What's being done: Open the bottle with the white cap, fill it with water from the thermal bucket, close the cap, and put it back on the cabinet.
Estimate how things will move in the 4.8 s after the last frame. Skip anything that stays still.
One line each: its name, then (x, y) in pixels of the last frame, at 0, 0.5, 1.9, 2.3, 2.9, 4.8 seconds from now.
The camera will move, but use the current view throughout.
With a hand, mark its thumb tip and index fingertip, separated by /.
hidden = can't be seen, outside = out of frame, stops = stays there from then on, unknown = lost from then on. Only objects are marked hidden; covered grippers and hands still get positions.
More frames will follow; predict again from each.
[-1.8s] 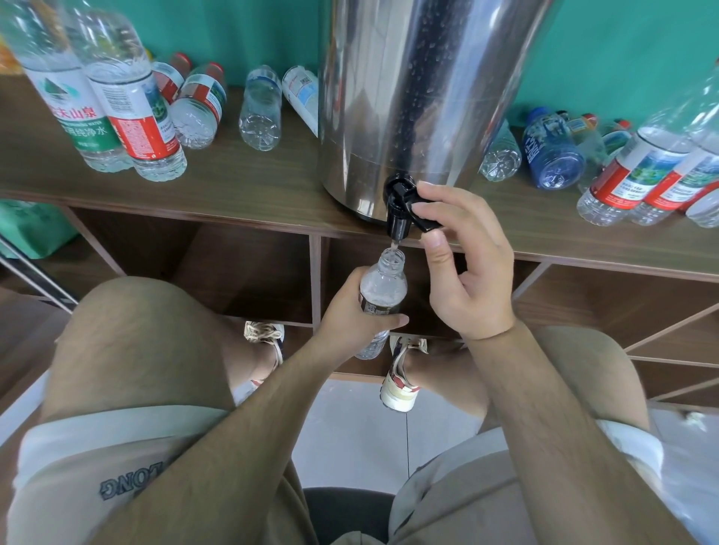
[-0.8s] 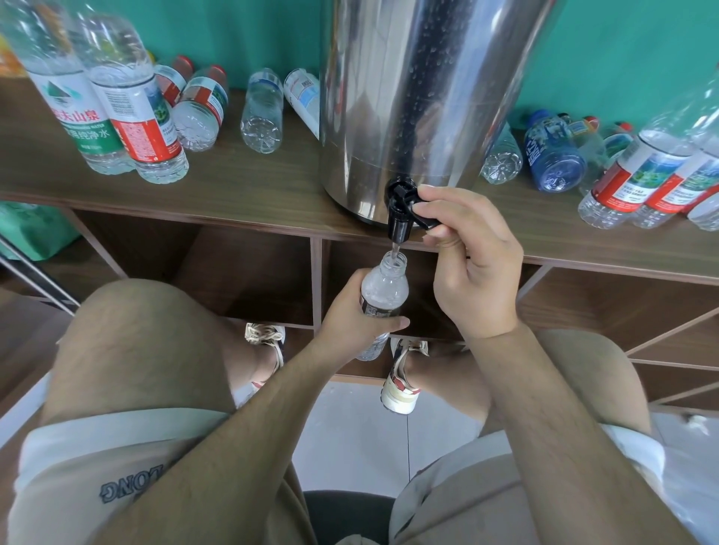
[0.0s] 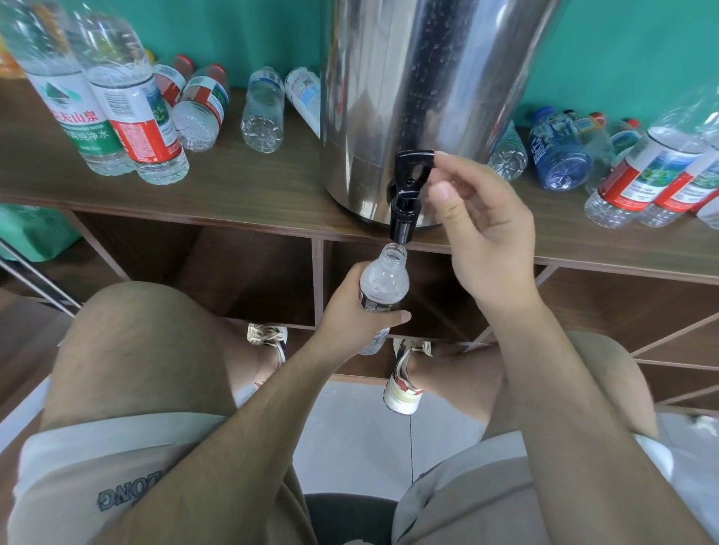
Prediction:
clear bottle with dark label: (381, 301) (381, 300) (428, 364) (366, 304) (192, 118) (153, 86)
white bottle cap: hidden (480, 226) hidden hidden outside outside
left hand: (406, 314)/(383, 268) (407, 313)/(386, 268) (460, 383)/(460, 324) (415, 298)/(390, 235) (229, 162)/(165, 116) (217, 153)/(190, 105)
right hand: (435, 187)/(436, 161) (470, 226)/(486, 204) (474, 262)/(522, 308) (355, 132)/(459, 180) outside (233, 133)/(243, 90)

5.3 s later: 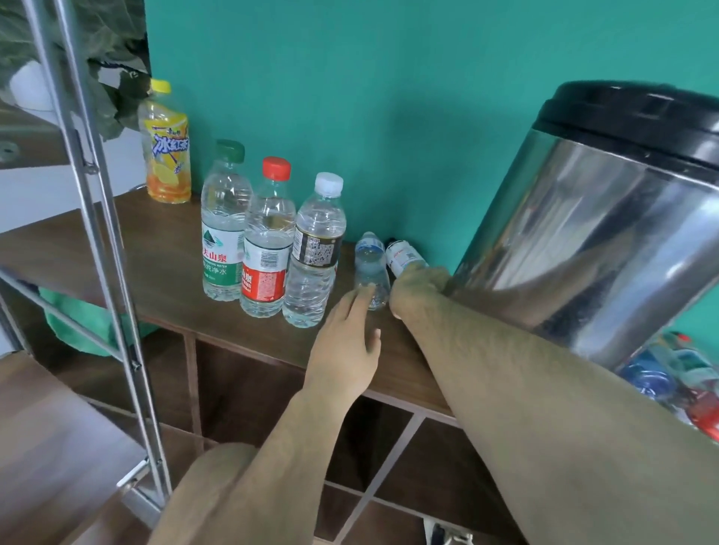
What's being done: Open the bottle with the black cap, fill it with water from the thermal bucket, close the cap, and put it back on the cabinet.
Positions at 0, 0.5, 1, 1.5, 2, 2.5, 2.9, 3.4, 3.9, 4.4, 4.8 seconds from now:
bottle with white and blue label: (411, 263) (396, 240) (431, 446) outside (479, 540) outside (437, 510) (441, 502) (447, 523) (456, 511) (464, 502)
black bottle cap: hidden (371, 195) (436, 336) (470, 392) (508, 456) (551, 527) (529, 491) (529, 489) (546, 502) (590, 443) (582, 435)
left hand: (375, 326)/(367, 280) (368, 312)/(361, 280) (456, 426)/(425, 390) outside/(492, 505) outside/(516, 495) outside/(506, 527) outside/(481, 499) (464, 537)/(466, 487) outside/(498, 498) outside/(490, 474) (499, 537)/(481, 460)

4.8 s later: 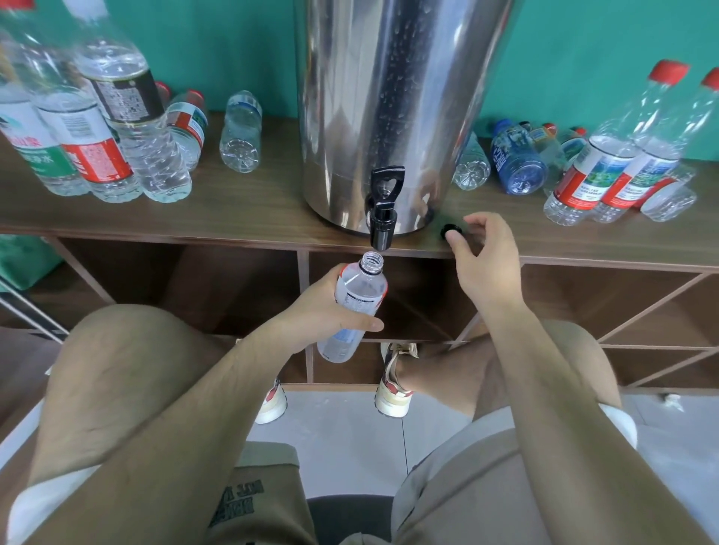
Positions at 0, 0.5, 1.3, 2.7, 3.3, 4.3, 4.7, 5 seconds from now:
black tap lever: (386, 184) (386, 183) (384, 218) (395, 227) (404, 221) stops
left hand: (381, 325)/(369, 276) (389, 321)/(377, 275) (395, 321)/(377, 269) (395, 321)/(376, 267) (396, 318)/(375, 268) stops
right hand: (454, 233)/(465, 223) (377, 195)/(363, 183) (417, 221)/(384, 203) (380, 232)/(382, 217) (400, 231)/(391, 216) (396, 231)/(392, 214) (393, 232)/(388, 215) (390, 236)/(385, 214)

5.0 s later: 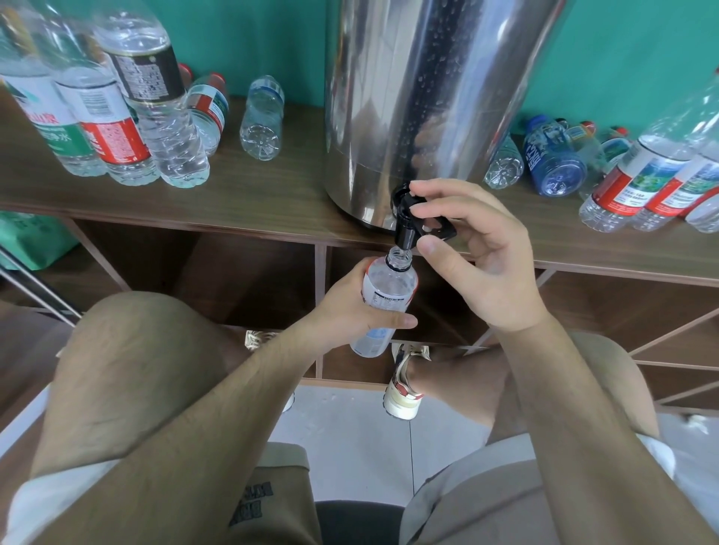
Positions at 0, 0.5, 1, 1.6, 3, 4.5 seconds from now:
right hand: (419, 234)/(414, 210) (451, 218)/(416, 208) (442, 221)/(415, 206) (450, 218)/(421, 205) (447, 221)/(417, 209) (439, 225)/(416, 208)

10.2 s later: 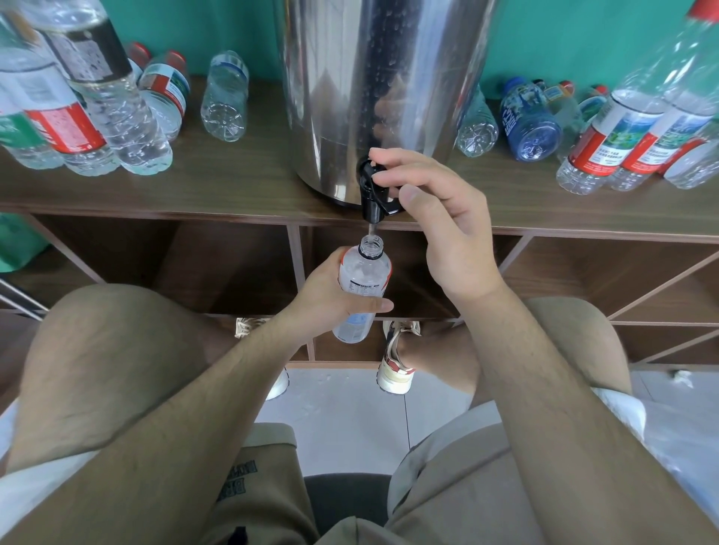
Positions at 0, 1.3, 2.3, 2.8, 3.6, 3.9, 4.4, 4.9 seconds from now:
bottle with white and blue label: (361, 290) (361, 288) (360, 285) (359, 283) (360, 286) (359, 294) (357, 306) (358, 303)
black bottle cap: hidden hidden hidden (454, 198) (393, 242) (383, 245) (395, 248) (399, 247)
black tap lever: (388, 198) (395, 196) (376, 146) stops
left hand: (396, 298)/(373, 250) (391, 299)/(369, 255) (394, 295)/(371, 247) (392, 292)/(368, 248) (394, 299)/(370, 250) (391, 309)/(371, 260) (390, 313)/(375, 268) (387, 312)/(378, 268)
right hand: (404, 193)/(379, 175) (399, 215)/(378, 182) (396, 177)/(390, 176) (448, 193)/(463, 191) (381, 263)/(392, 225) (379, 263)/(370, 236) (369, 239)/(404, 252) (362, 242)/(424, 259)

